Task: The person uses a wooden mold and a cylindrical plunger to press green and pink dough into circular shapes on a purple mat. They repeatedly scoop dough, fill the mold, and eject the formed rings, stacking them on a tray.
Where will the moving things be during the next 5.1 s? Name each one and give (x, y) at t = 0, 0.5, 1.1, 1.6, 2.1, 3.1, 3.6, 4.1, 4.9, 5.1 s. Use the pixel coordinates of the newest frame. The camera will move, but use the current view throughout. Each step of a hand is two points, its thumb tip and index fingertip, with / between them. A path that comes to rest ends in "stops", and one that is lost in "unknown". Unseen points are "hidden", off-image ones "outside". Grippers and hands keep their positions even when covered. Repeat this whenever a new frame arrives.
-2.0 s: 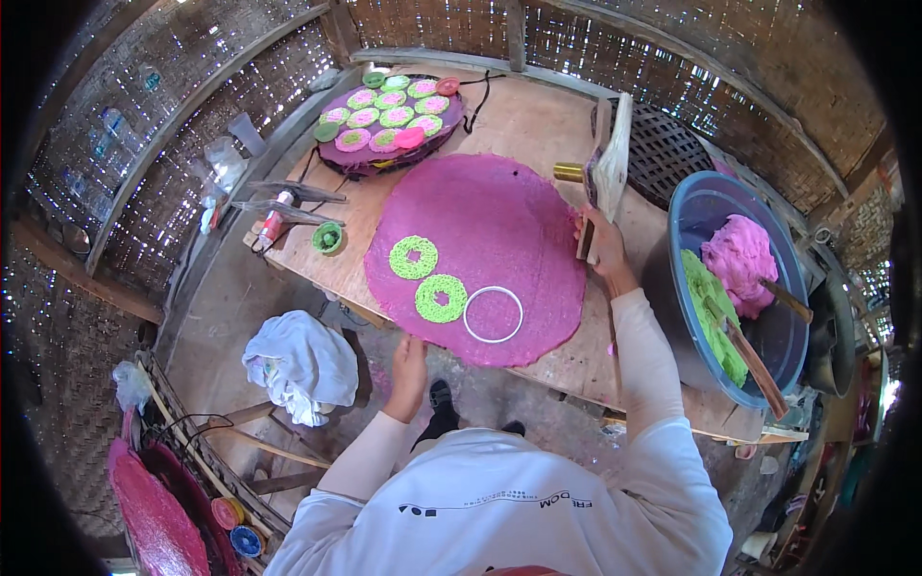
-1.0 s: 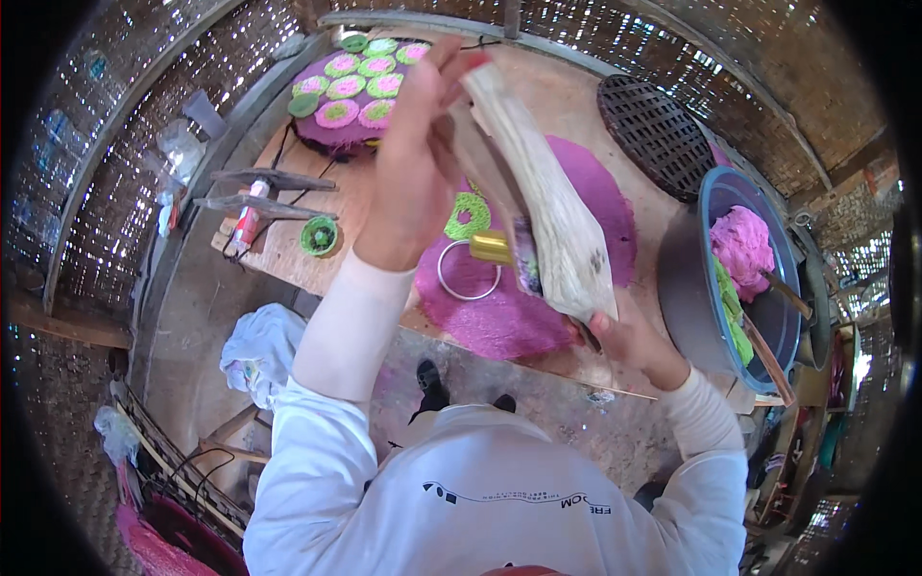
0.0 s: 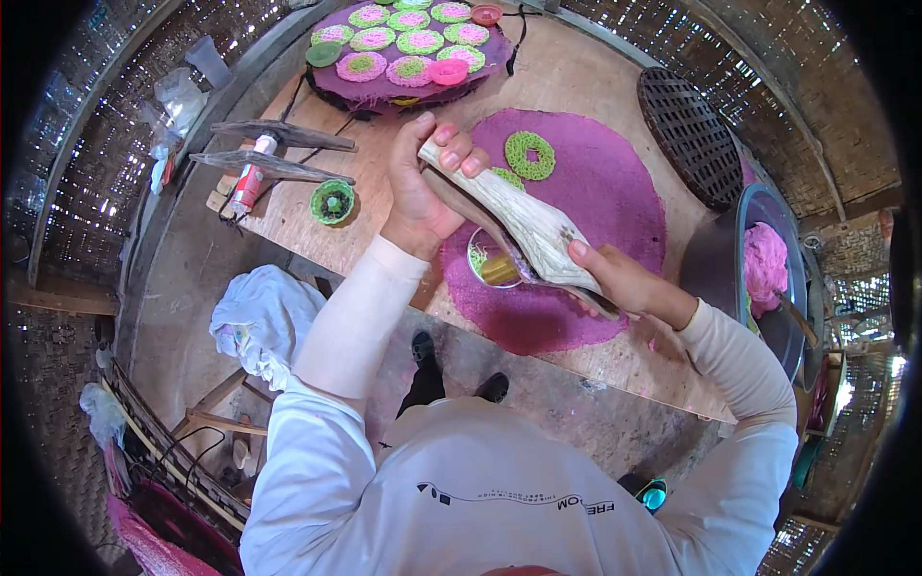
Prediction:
wooden mold with brass tube: (516, 256) (513, 227) (493, 236) (509, 213) (521, 194) (332, 278) (329, 274) (333, 268) (344, 263) (345, 264)
wooden plunger with white cylinder: (545, 236) (553, 219) (526, 224) (548, 205) (563, 194) (321, 237) (322, 229) (317, 225) (328, 224) (330, 222)
left hand: (429, 114)/(433, 143) (434, 112)/(434, 142) (399, 118)/(426, 127) (475, 245)/(484, 241) (494, 230)/(491, 191) (372, 254)/(342, 216) (373, 246)/(344, 214) (369, 240)/(344, 218) (377, 236)/(359, 217) (379, 235)/(355, 209)
right hand: (573, 242)/(582, 301) (573, 233)/(605, 274) (553, 238)/(583, 279) (575, 231)/(581, 275) (588, 226)/(576, 270) (508, 244)/(495, 226) (496, 261)/(482, 248) (501, 266)/(484, 252) (503, 289)/(520, 211) (515, 289)/(541, 208)

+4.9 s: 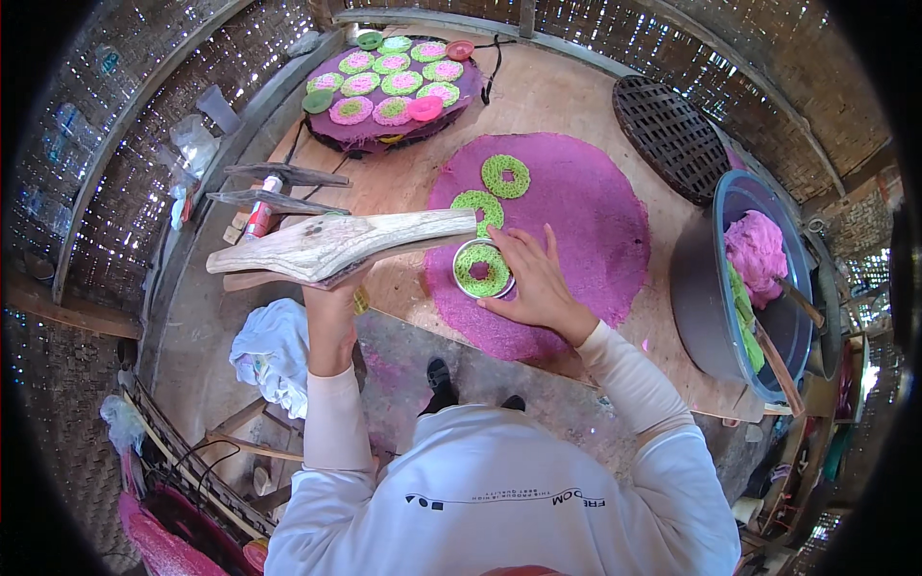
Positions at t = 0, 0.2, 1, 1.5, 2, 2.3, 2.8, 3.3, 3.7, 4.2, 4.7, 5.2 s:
white plastic ring: (484, 269) (490, 267) (522, 283) (542, 293) stops
wooden mold with brass tube: (337, 281) (338, 281) (476, 286) (550, 281) (748, 255) (633, 163) (504, 222) (545, 222) (531, 235) (670, 212) (737, 229) (699, 153)
wooden plunger with white cylinder: (323, 248) (324, 246) (554, 324) (730, 321) (803, 196) (711, 110) (570, 106) (594, 120) (582, 134) (698, 151) (741, 166) (683, 87)
long wooden spatula: (774, 360) (774, 360) (774, 360) (774, 360) (774, 360) (756, 334) (781, 323) (755, 278) (731, 263) (756, 303) (810, 302) (749, 281)
left hand: (364, 256)/(349, 241) (366, 256)/(345, 235) (588, 319)/(612, 274) (535, 308)/(559, 272) (776, 241)/(778, 183) (655, 99)/(647, 52) (504, 108)/(500, 82) (548, 138)/(557, 101) (549, 149)/(528, 113) (683, 164)/(679, 140) (742, 238)/(750, 207) (710, 163)/(713, 134)
right hand: (486, 301)/(493, 227) (496, 299)/(513, 222) (684, 152)/(666, 151) (713, 302)/(760, 240) (827, 252)/(816, 239) (759, 349)/(762, 349) (795, 342)/(792, 335) (760, 284)/(757, 276) (738, 266)/(736, 265) (765, 310)/(764, 303) (828, 326)/(832, 315) (772, 332)/(780, 314)

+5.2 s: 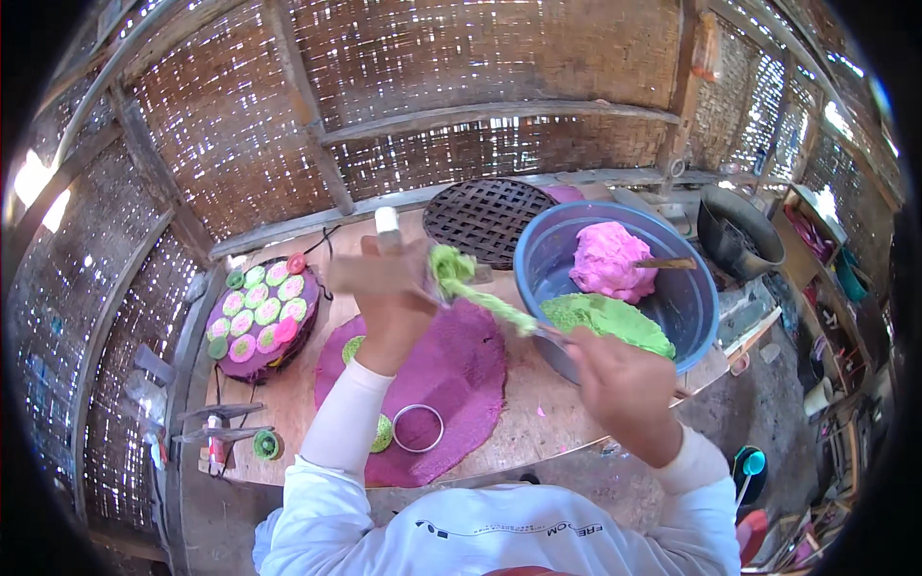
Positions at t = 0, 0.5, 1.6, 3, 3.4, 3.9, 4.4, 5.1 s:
wooden mold with brass tube: (429, 274) (419, 256) (353, 390) (495, 299) (491, 364) (327, 397) (365, 414) (376, 419)
wooden plunger with white cylinder: (388, 238) (376, 240) (462, 354) (521, 294) (523, 363) (354, 379) (385, 390) (393, 398)
long wooden spatula: (536, 328) (519, 357) (674, 354) stops
left hand: (445, 271)/(432, 249) (434, 262)/(402, 230) (390, 403)/(364, 372) (334, 414)/(327, 413) (326, 364)/(334, 364) (201, 337)/(248, 278) (279, 358)/(293, 351) (298, 368)/(308, 370)
right hand: (576, 353)/(576, 334) (549, 369)/(551, 355) (452, 380)/(459, 310) (505, 355)/(500, 348) (500, 435)/(498, 415) (426, 404)/(422, 419) (426, 390)/(440, 423) (423, 400)/(468, 430)

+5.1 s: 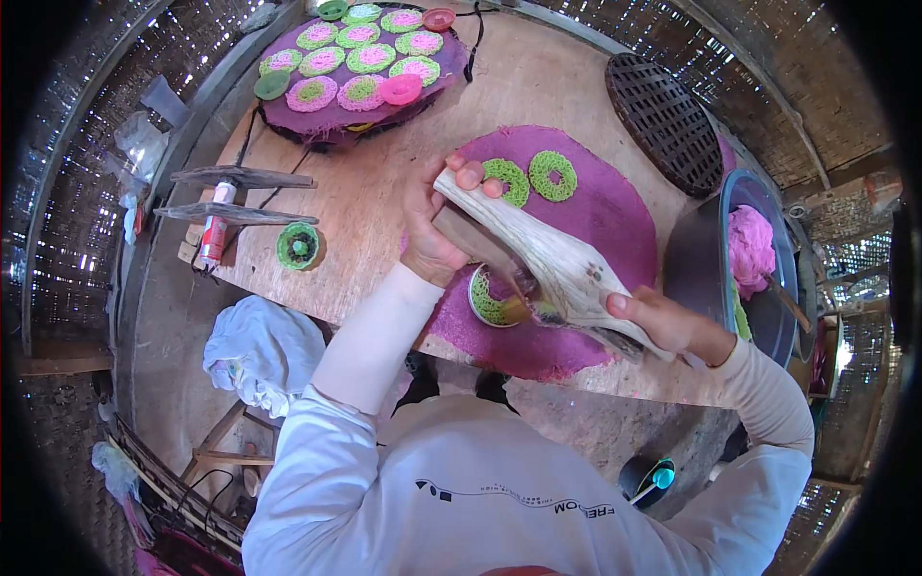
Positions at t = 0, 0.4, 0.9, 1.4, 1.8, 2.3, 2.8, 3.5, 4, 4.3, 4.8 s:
white plastic ring: (501, 295) (501, 295) (501, 295) (503, 293) (529, 265) (534, 252) (538, 239) stops
wooden mold with brass tube: (524, 288) (498, 271) (527, 275) (407, 259) (367, 213) (480, 204) (602, 179) (539, 218) (559, 217) (530, 211) (579, 211)
wooden plunger with white cylinder: (569, 274) (541, 260) (586, 267) (421, 191) (344, 157) (553, 176) (655, 189) (580, 217) (597, 218) (562, 202) (625, 211)
left hand: (426, 157)/(446, 168) (389, 140)/(402, 160) (416, 184)/(477, 130) (460, 251)/(437, 191) (407, 213)/(384, 170) (542, 222)/(538, 157) (544, 23)/(597, 25) (482, 85)/(483, 111) (505, 103)/(496, 127) (469, 87)/(460, 112) (530, 123)/(574, 128)
right hand: (606, 297)/(600, 342) (572, 290)/(587, 316) (621, 303)/(607, 333) (506, 330)/(525, 255) (520, 304)/(560, 221) (691, 240)/(605, 218) (679, 258)/(619, 280) (598, 247)/(599, 297) (616, 252)/(638, 300) (580, 239)/(613, 282) (649, 238)/(643, 299)

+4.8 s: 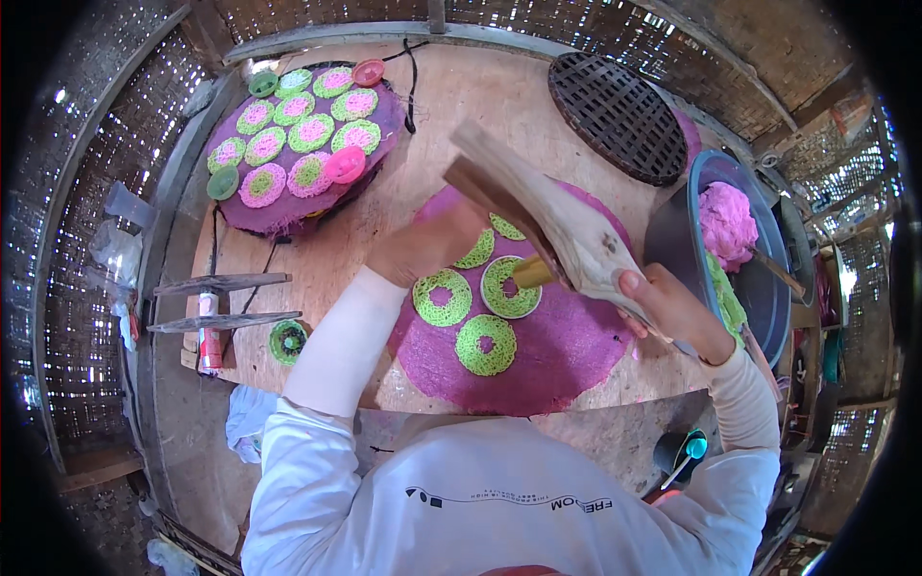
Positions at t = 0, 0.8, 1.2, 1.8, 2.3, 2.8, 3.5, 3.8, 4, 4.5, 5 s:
round purple mat: (513, 291) (513, 291) (513, 291) (512, 284) (506, 275) (502, 289) (519, 266) stops
white plastic ring: (510, 287) (511, 286) (540, 288) (462, 269) stops
wooden mold with brass tube: (542, 256) (347, 276) (350, 274) (315, 297) (267, 316) (282, 328) (445, 401) (560, 386) (596, 382) (624, 424) (688, 485)
wooden plunger with white cylinder: (588, 245) (321, 230) (326, 232) (296, 258) (246, 276) (260, 283) (474, 385) (625, 418) (673, 382) (825, 357) (777, 284)
long wooden spatula: (759, 360) (759, 360) (759, 360) (759, 360) (759, 360) (759, 360) (759, 360) (759, 360) (756, 354) (747, 342) (738, 328)
left hand: (471, 192)/(519, 177) (376, 272)/(361, 238) (370, 275)/(357, 241) (344, 297)/(330, 265) (300, 309)/(288, 284) (311, 316)/(300, 291) (468, 374)/(489, 339) (578, 426)/(620, 373) (594, 352)/(607, 332) (639, 435)/(671, 376) (712, 441)/(749, 406)
right hand: (615, 271)/(622, 323) (522, 321)/(515, 240) (541, 334)/(557, 244) (603, 310)/(640, 286) (617, 291)/(611, 298) (600, 352)/(584, 343) (629, 396)/(633, 380) (751, 259)/(725, 255) (733, 254)/(730, 230) (887, 353)/(888, 355) (741, 325)/(747, 322)

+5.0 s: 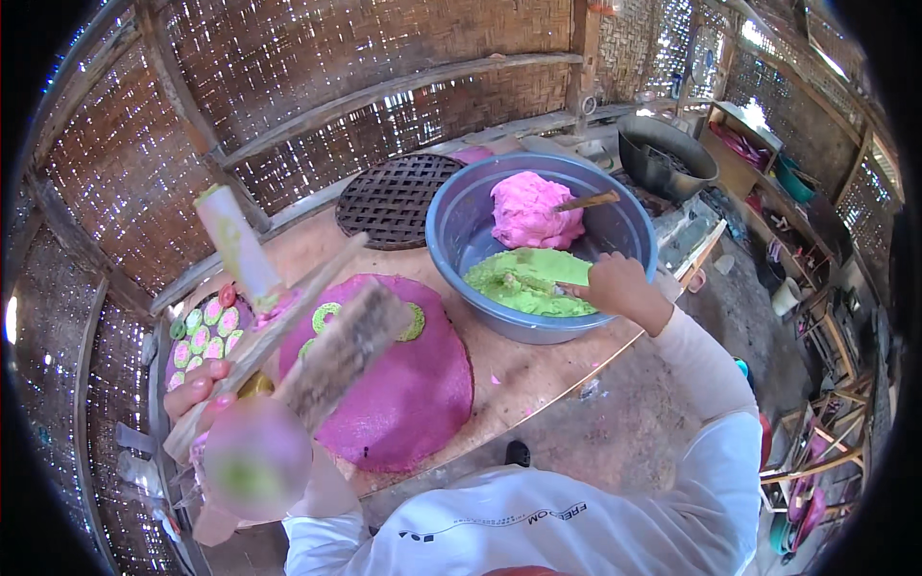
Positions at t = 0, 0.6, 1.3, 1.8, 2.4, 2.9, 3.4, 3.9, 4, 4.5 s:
wooden mold with brass tube: (262, 454) (296, 424) (399, 313) (399, 302) (338, 285) (194, 351) (225, 398) (270, 429) (276, 427) (324, 408)
wooden plunger with white cylinder: (277, 320) (296, 318) (343, 259) (334, 245) (279, 268) (315, 354) (370, 376) (300, 386) (295, 382) (310, 377)
long wooden spatula: (571, 289) (566, 259) (590, 269) (433, 288) (431, 317) (612, 287) stops
left hand: (266, 426)/(208, 397) (274, 368)/(247, 364) (388, 290)/(359, 286) (387, 294)/(384, 267) (354, 278)/(319, 256) (222, 352)/(211, 314) (249, 394)/(238, 379) (298, 440)/(277, 414) (305, 442)/(283, 413) (345, 420)/(324, 382)
right hand: (576, 283)/(588, 273) (549, 262)/(548, 263) (602, 274)/(598, 271) (471, 331)/(449, 300) (458, 335)/(450, 318) (504, 296)/(498, 285) (388, 328)/(338, 344) (304, 426)/(288, 315) (303, 432)/(278, 328) (316, 408)/(316, 369)

